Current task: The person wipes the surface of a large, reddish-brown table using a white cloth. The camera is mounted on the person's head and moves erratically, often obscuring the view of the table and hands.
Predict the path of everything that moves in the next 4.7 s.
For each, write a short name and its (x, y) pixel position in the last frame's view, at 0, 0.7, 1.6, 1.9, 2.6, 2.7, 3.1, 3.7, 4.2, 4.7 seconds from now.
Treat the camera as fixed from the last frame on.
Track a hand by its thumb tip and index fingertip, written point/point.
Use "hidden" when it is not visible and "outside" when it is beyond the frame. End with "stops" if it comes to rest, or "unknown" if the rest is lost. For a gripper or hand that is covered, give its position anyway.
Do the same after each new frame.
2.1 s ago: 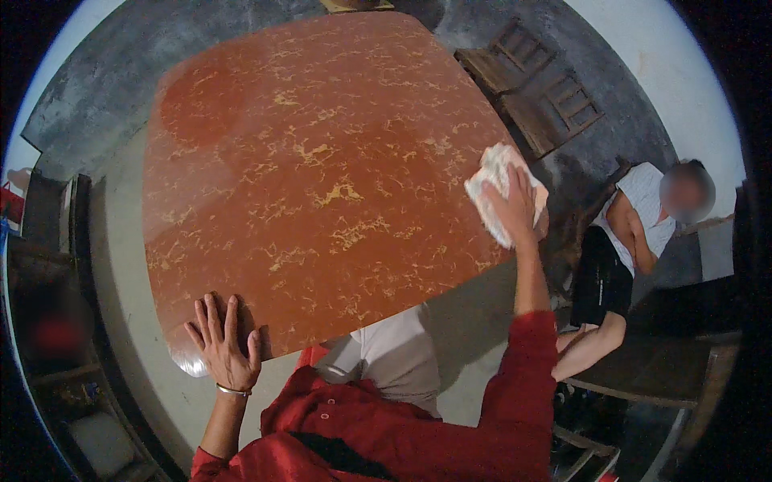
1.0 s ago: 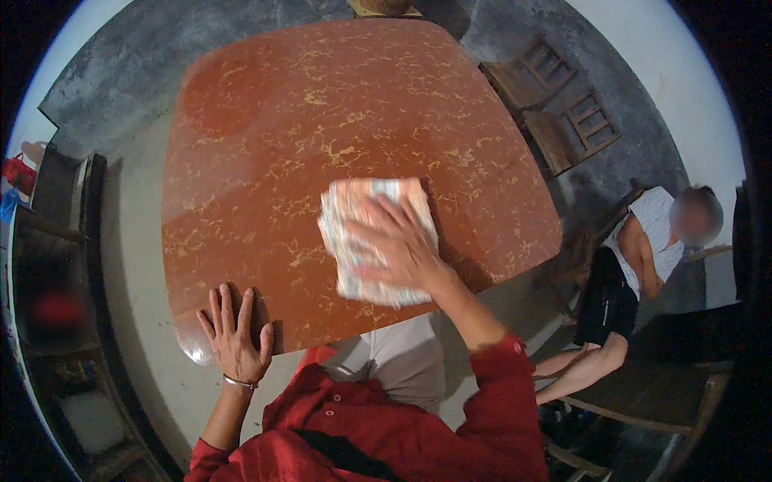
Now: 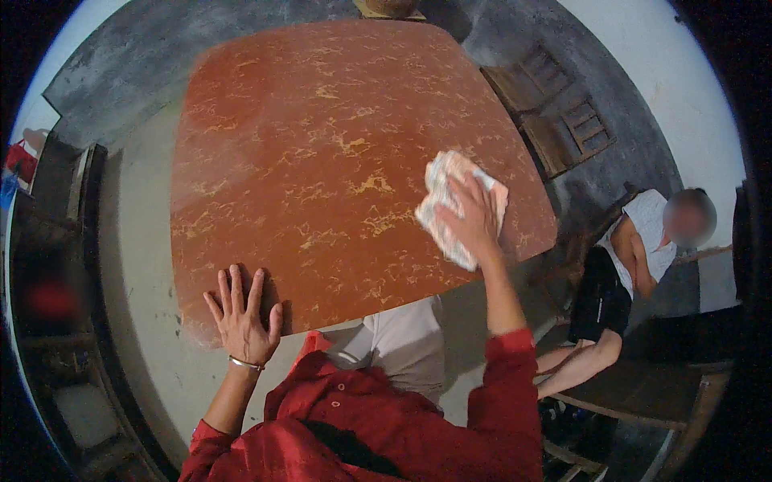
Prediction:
white and orange cloth: (462, 208) (454, 201) (492, 160) (339, 193) (338, 210) (324, 256) (446, 189) (526, 216) (404, 227) (537, 222)
right hand: (432, 213)/(444, 182) (423, 202)/(439, 174) (471, 151)/(492, 138) (313, 215)/(312, 176) (315, 229)/(315, 191) (311, 279)/(300, 239) (413, 192)/(427, 163) (503, 203)/(523, 188) (380, 242)/(384, 200) (516, 207)/(538, 200)

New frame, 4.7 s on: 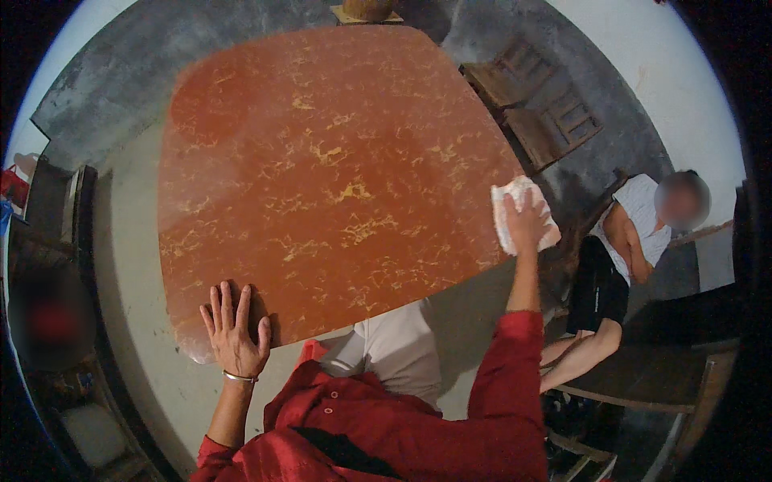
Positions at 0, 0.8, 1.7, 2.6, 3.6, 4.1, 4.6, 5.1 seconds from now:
white and orange cloth: (523, 216) (417, 234) (468, 237) (449, 174) (295, 236) (344, 170) (356, 227) (302, 289)
right hand: (501, 203)/(524, 194) (393, 244)/(403, 205) (444, 243)/(454, 210) (421, 175)/(433, 150) (281, 256)/(269, 220) (312, 184)/(321, 151) (333, 249)/(325, 211) (300, 316)/(270, 286)

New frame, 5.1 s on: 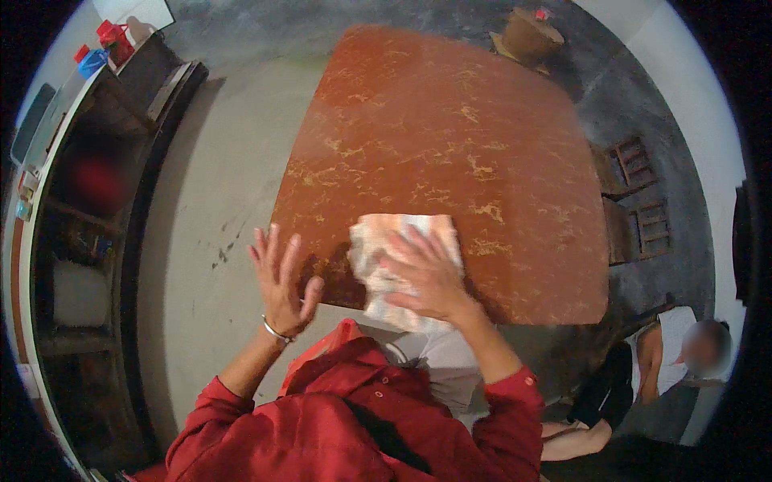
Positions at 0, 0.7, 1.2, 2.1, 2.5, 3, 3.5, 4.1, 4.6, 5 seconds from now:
white and orange cloth: (407, 270) (384, 274) (326, 187) (306, 210) (299, 226) (361, 254) (357, 155) (380, 140) (371, 197) (454, 221)
left hand: (316, 276)/(296, 237) (281, 262)/(259, 228) (280, 265)/(257, 229) (332, 217)/(317, 178) (319, 234)/(311, 196) (379, 293)/(389, 240) (383, 179)/(380, 138) (397, 166)/(392, 127) (383, 231)/(399, 186) (459, 255)/(481, 214)
right hand: (390, 293)/(380, 254) (368, 301)/(356, 263) (299, 203)/(299, 169) (363, 350)/(361, 347) (363, 337)/(362, 334) (364, 335)/(367, 331) (364, 331)/(365, 325) (365, 326)/(367, 320) (367, 314)/(366, 303) (372, 310)/(366, 298)

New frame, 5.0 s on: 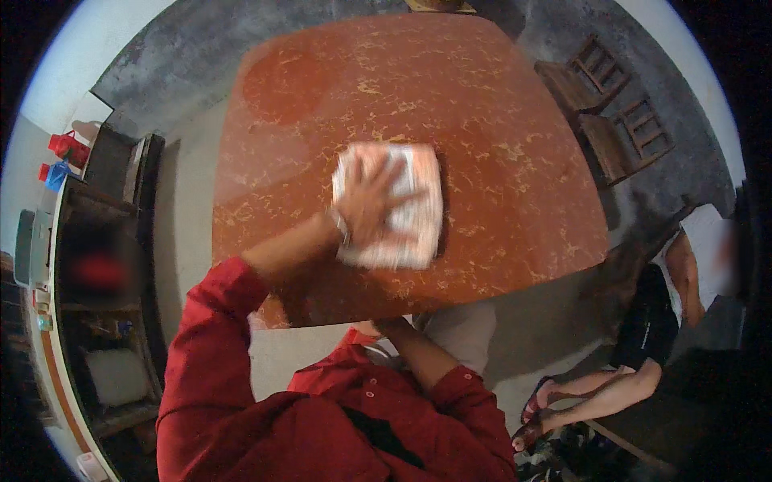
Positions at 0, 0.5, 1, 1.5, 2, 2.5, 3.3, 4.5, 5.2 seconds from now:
white and orange cloth: (388, 205) (310, 137) (331, 206) (408, 228) (382, 170) (280, 215) (234, 230) (308, 280) (412, 252)
left hand: (406, 238)/(417, 186) (342, 136)/(343, 116) (345, 212)/(356, 190) (417, 248)/(432, 219) (404, 192)/(413, 156) (304, 227)/(310, 193) (253, 232)/(246, 201) (335, 309)/(346, 265) (429, 286)/(449, 245)

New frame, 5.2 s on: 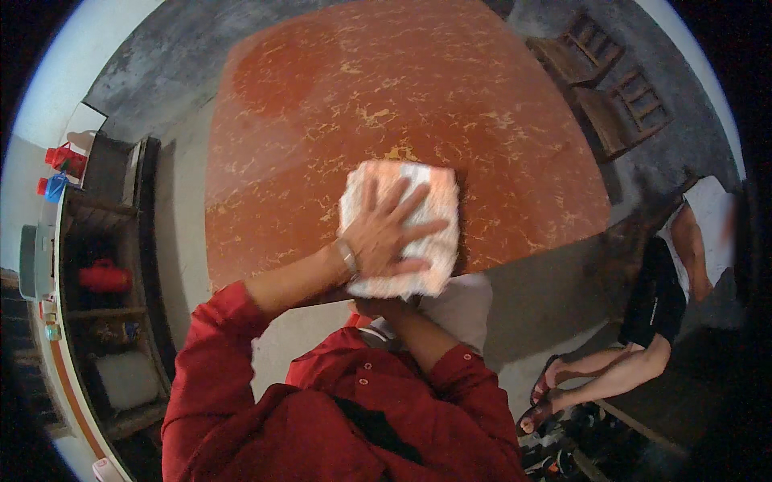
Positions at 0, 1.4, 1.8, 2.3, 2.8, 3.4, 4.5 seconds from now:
white and orange cloth: (399, 228) (449, 212) (281, 276) (239, 248) (419, 158) (420, 130) (473, 227)
left hand: (419, 261)/(436, 218) (468, 241)/(485, 200) (308, 313)/(306, 270) (259, 252)/(257, 217) (449, 181)/(453, 142) (455, 148)/(453, 113) (489, 266)/(512, 231)

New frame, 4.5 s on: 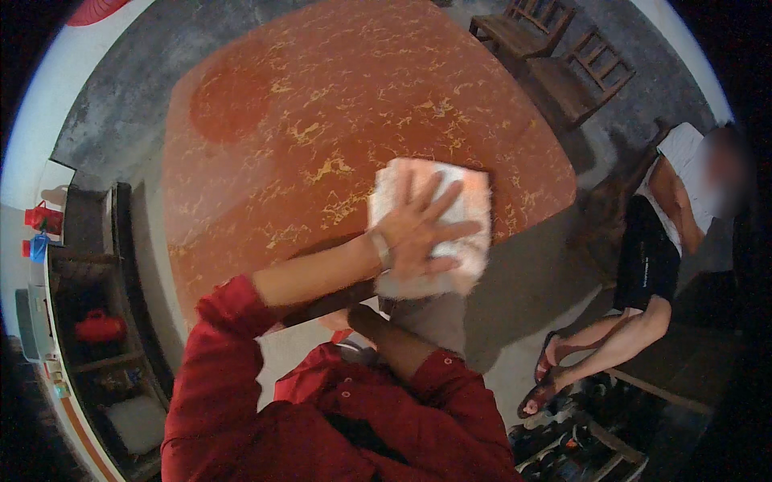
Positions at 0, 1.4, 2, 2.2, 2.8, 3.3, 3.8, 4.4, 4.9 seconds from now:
white and orange cloth: (429, 227) (461, 214) (276, 281) (269, 284) (469, 165) (474, 170) (473, 203) (487, 206) (535, 202)
left hand: (453, 265)/(474, 224) (490, 248)/(505, 208) (276, 294)/(275, 237) (230, 297)/(212, 253) (262, 305)/(244, 274) unknown
right hand: (321, 309)/(310, 295) (314, 307)/(310, 300) (314, 365)/(319, 363) (268, 304)/(260, 280) (436, 156)/(452, 130) (450, 164)/(461, 134) (450, 193)/(466, 161) (470, 192)/(489, 163) (513, 182)/(536, 163)

